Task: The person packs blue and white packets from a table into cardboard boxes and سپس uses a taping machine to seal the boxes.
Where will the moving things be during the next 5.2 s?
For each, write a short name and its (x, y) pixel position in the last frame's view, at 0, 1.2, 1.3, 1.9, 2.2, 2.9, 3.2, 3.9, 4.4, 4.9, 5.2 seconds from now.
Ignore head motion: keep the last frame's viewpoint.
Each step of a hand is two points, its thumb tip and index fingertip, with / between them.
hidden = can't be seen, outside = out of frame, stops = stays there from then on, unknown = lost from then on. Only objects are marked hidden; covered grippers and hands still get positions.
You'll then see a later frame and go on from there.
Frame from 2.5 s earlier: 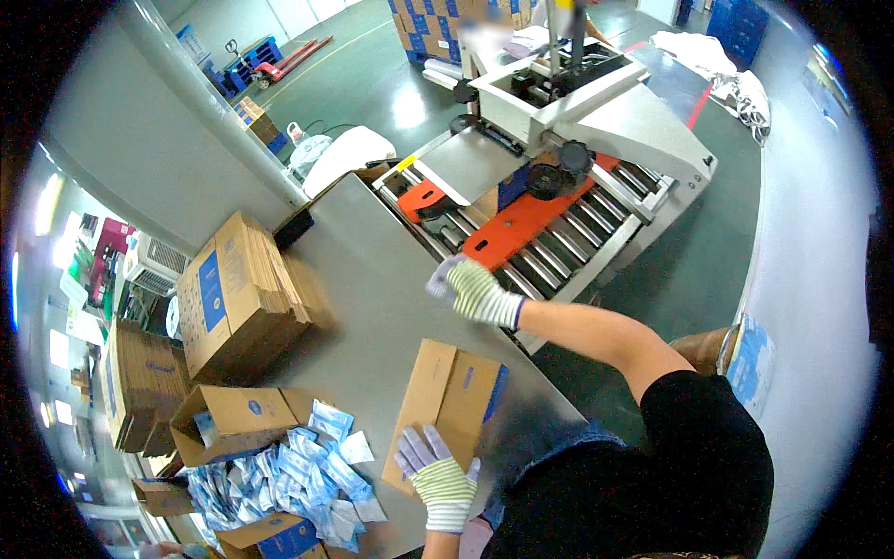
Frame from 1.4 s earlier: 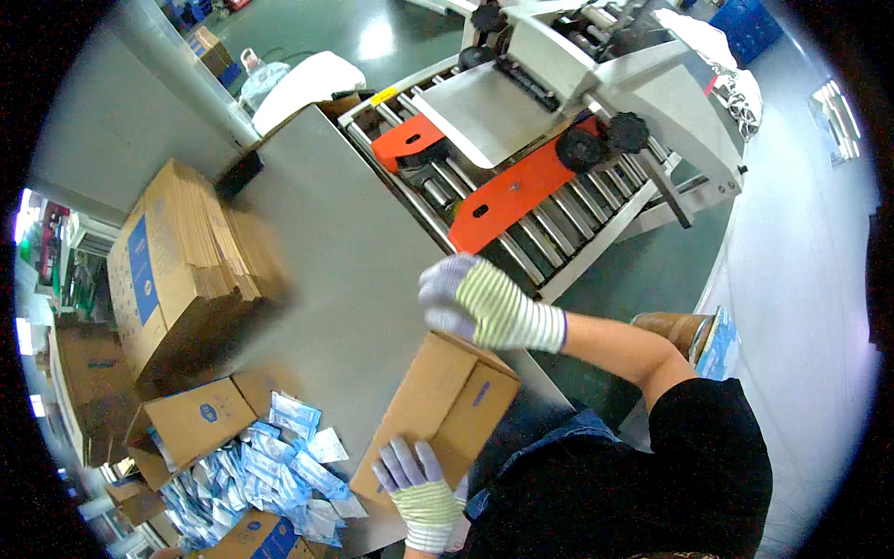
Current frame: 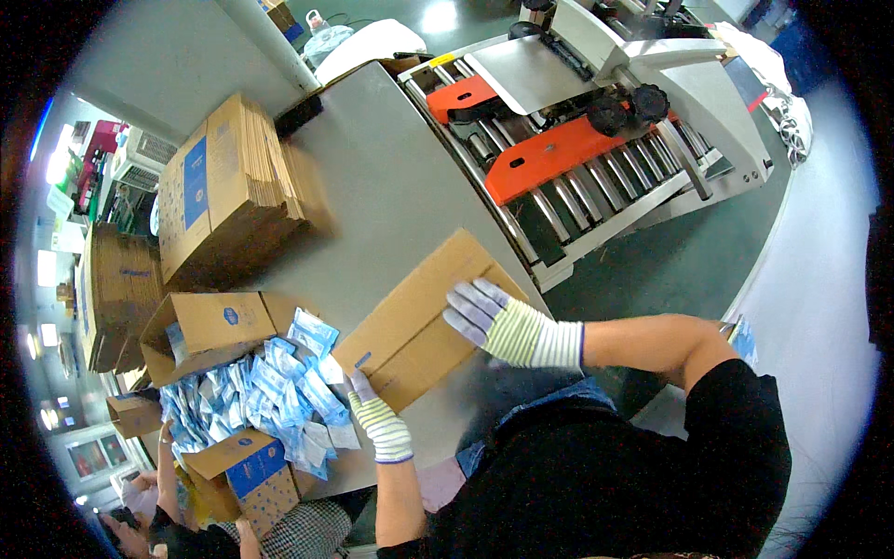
brown cardboard box with blue print: (426, 321) (379, 129) (368, 139) (402, 126) (402, 126) (402, 126) (402, 126) (554, 116) hidden hidden hidden
cardboard box filled with packets: (207, 333) (207, 333) (207, 333) (207, 333) (190, 331) (400, 280) (436, 300) (424, 331) (436, 326) (421, 309) (417, 326)
left hand: (349, 373)/(349, 362) (342, 171)/(323, 177) (360, 157)/(346, 161) (288, 238)/(261, 222) (201, 295)/(199, 297) (507, 339)/(506, 323) (339, 312)/(306, 294) (333, 367)/(326, 364) (332, 365)/(331, 369) (332, 364)/(320, 362) (437, 389)/(398, 366)
right hand: (475, 350)/(448, 306) (418, 181)/(393, 123) (427, 177)/(407, 118) (506, 229)/(487, 188) (536, 330)/(527, 314) (493, 229)/(478, 223) (499, 224)/(491, 216) (539, 118)/(561, 120) (563, 106)/(572, 109) (515, 286)/(512, 245) (505, 362)/(492, 316)

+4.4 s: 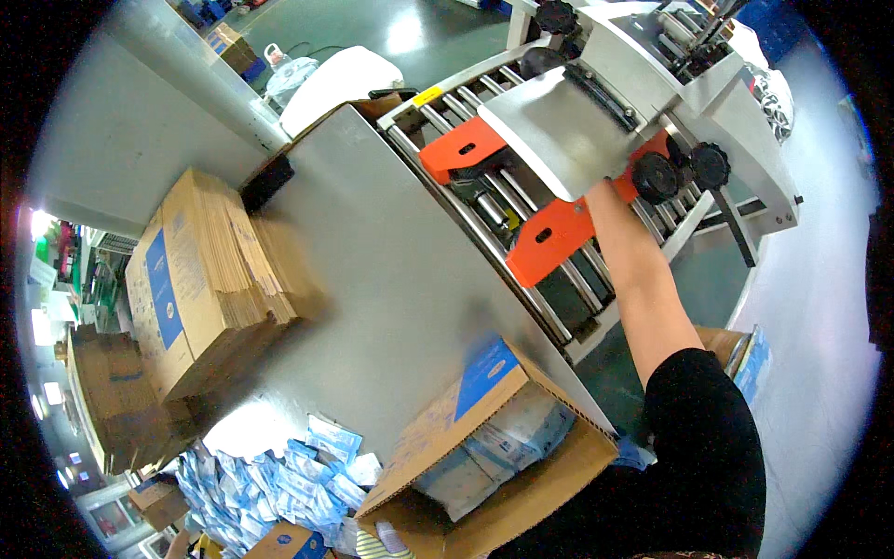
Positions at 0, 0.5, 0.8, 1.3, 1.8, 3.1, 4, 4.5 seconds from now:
cardboard box filled with packets: (482, 454) (480, 482) (471, 488) (486, 501) (457, 467) (398, 263) (498, 188) (498, 188)
left hand: (383, 523)/(378, 516) (383, 524)/(367, 517) (498, 526)/(453, 512) (458, 473)/(431, 472) (416, 493)/(385, 477) (342, 300)/(299, 278) (436, 283)/(405, 243) (230, 325)/(226, 303)
right hand: (578, 144)/(587, 145) (583, 444)/(574, 391) (565, 491)/(547, 450) (521, 463)/(490, 456) (498, 456)/(465, 446) (466, 267)/(409, 216) (490, 317)/(455, 273) (537, 414)/(524, 381)

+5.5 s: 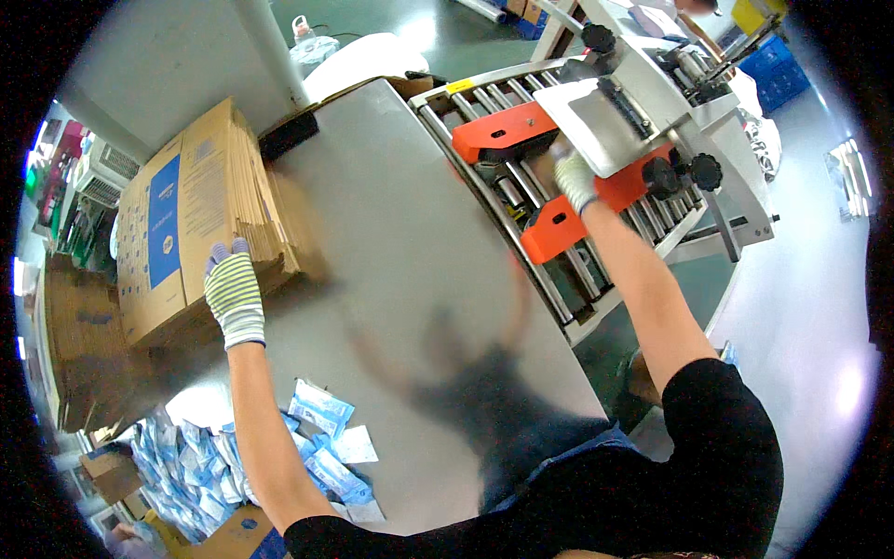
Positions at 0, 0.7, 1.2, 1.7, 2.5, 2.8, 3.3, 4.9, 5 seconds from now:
folding carton with blue stripe: (175, 221) (350, 381) (374, 393) (455, 437) (463, 461) (328, 518) (353, 496) (489, 519) (489, 514)
flattened carton with blue stripe: hidden hidden hidden hidden hidden (372, 290) (177, 237) stops
left hand: (262, 237)/(242, 241) (504, 428)/(507, 414) (445, 459)/(426, 447) (365, 477)/(358, 465) (397, 538)/(400, 517) outside outside/(367, 548) (516, 550)/(486, 552) (505, 546)/(478, 548)
right hand: (570, 161)/(577, 153) (515, 411)/(491, 390) (497, 369)/(482, 340) (584, 343)/(574, 311) (595, 344)/(576, 348) (493, 285)/(480, 274) (371, 361)/(365, 326) (550, 400)/(527, 384) (552, 399)/(529, 384)

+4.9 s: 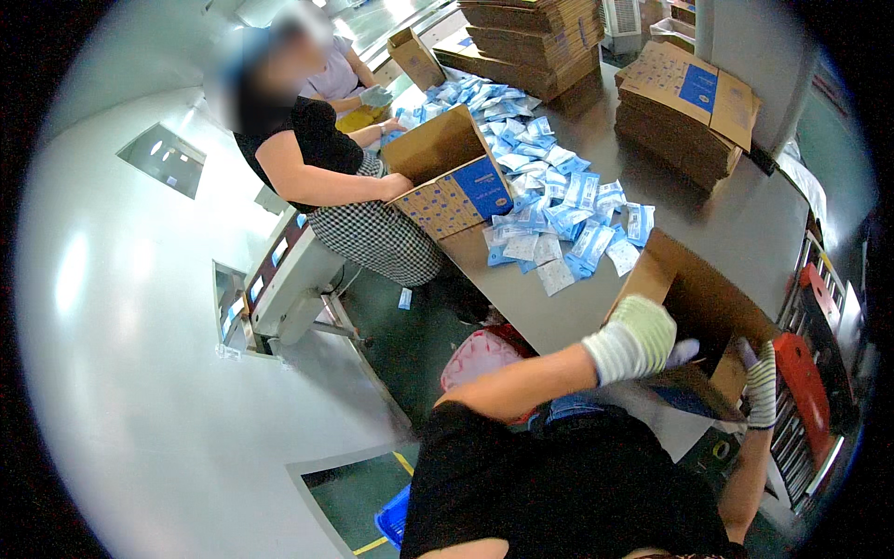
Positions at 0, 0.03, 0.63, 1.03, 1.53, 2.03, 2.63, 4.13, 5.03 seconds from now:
folding carton with blue stripe: (694, 324) (698, 322) (681, 340) (766, 333) (700, 334) (719, 326) (687, 310) (574, 343) (463, 271)
left hand: (692, 348)/(648, 345) (694, 336)/(649, 336) (666, 396)/(691, 360) (694, 374)/(709, 334) (573, 308)/(568, 293) (656, 348)/(667, 321) (640, 389)/(652, 379) (559, 425)/(593, 411) (493, 355)/(472, 298)
right hand: (750, 346)/(748, 331) (753, 344)/(749, 331) (769, 363)/(765, 345) (838, 373)/(857, 357) (673, 376)/(683, 359) (723, 346)/(731, 328) (715, 324)/(716, 322) (601, 313)/(651, 278) (503, 256)/(500, 253)

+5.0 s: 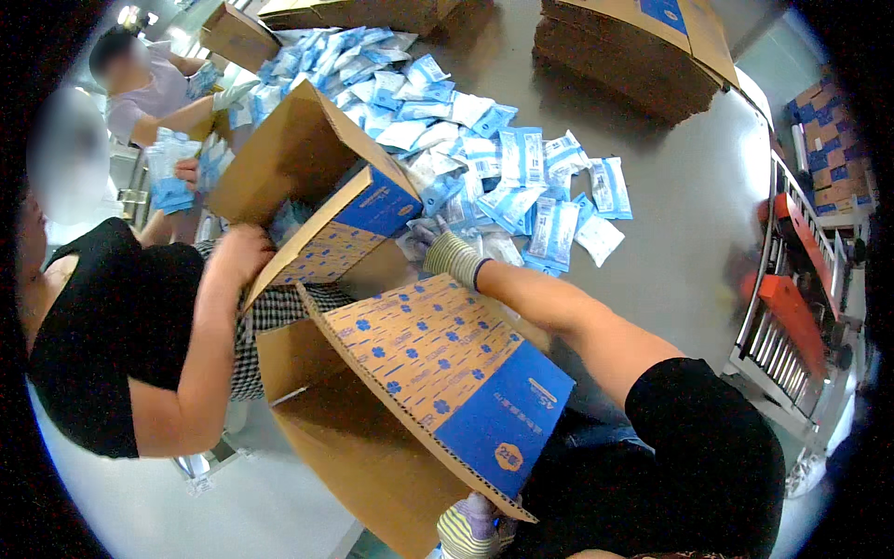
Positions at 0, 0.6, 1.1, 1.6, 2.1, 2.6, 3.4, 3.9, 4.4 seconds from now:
folding carton with blue stripe: (419, 405) (444, 349) (429, 354) (427, 353) (430, 346) stops
bunch of blue and white packets: hidden hidden (552, 294) (585, 209) (648, 287) (581, 294) (623, 261) (617, 313) (641, 347)
left hand: (517, 501)/(470, 480) (501, 449)/(520, 419) (497, 448)/(501, 424) (501, 437)/(502, 423) (504, 439)/(508, 416) (501, 438)/(506, 421) (512, 431)/(513, 399) (508, 428)/(509, 396) (504, 428)/(498, 392)
right hand: (426, 270)/(419, 264) (540, 202)/(540, 179) (565, 313)/(555, 280) (585, 232)/(584, 226) (643, 292)/(646, 277) (593, 314)/(600, 279) (640, 272)/(622, 253) (626, 319)/(628, 296) (648, 367)/(639, 359)

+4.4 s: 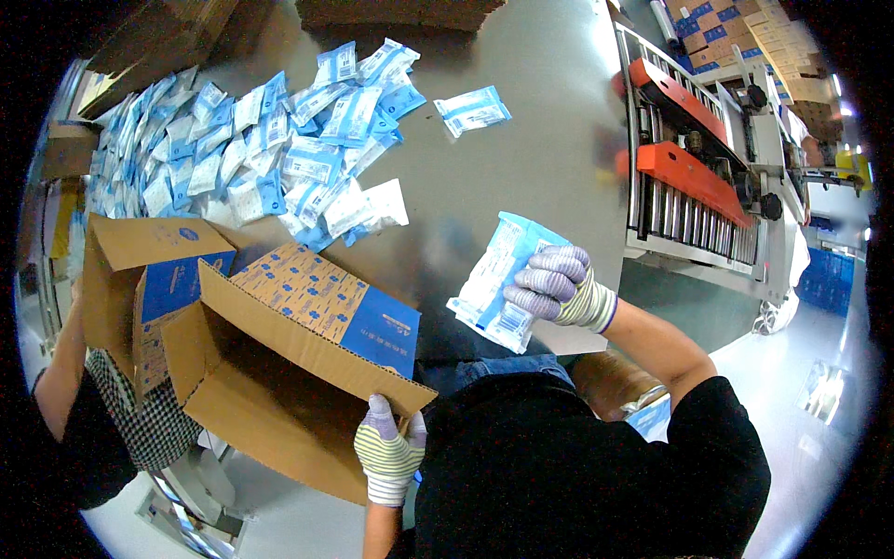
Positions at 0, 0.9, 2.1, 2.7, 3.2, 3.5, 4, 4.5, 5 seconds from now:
folding carton with blue stripe: (296, 366) (295, 363) (303, 364) (297, 371) (300, 372) (303, 362) (304, 369) (351, 322) (371, 324)
bunch of blue and white packets: (506, 282) (498, 276) (434, 188) (457, 199) (424, 181) (375, 82) (461, 221) (335, 372) (384, 351)
left hand: (408, 413)/(372, 391) (413, 414)/(368, 392) (424, 412)/(408, 395) (418, 413)/(388, 397) (420, 412)/(400, 396) (429, 407)/(397, 381) (428, 402)/(400, 376) (472, 379)/(474, 341) (482, 394)/(494, 350)
right hand: (526, 298)/(506, 298) (518, 279)/(497, 267) (457, 201)/(448, 168) (451, 207)/(439, 183) (431, 207)/(443, 178) (361, 95)/(375, 93) (465, 237)/(457, 190) (405, 392)/(334, 350) (375, 351)/(377, 340)

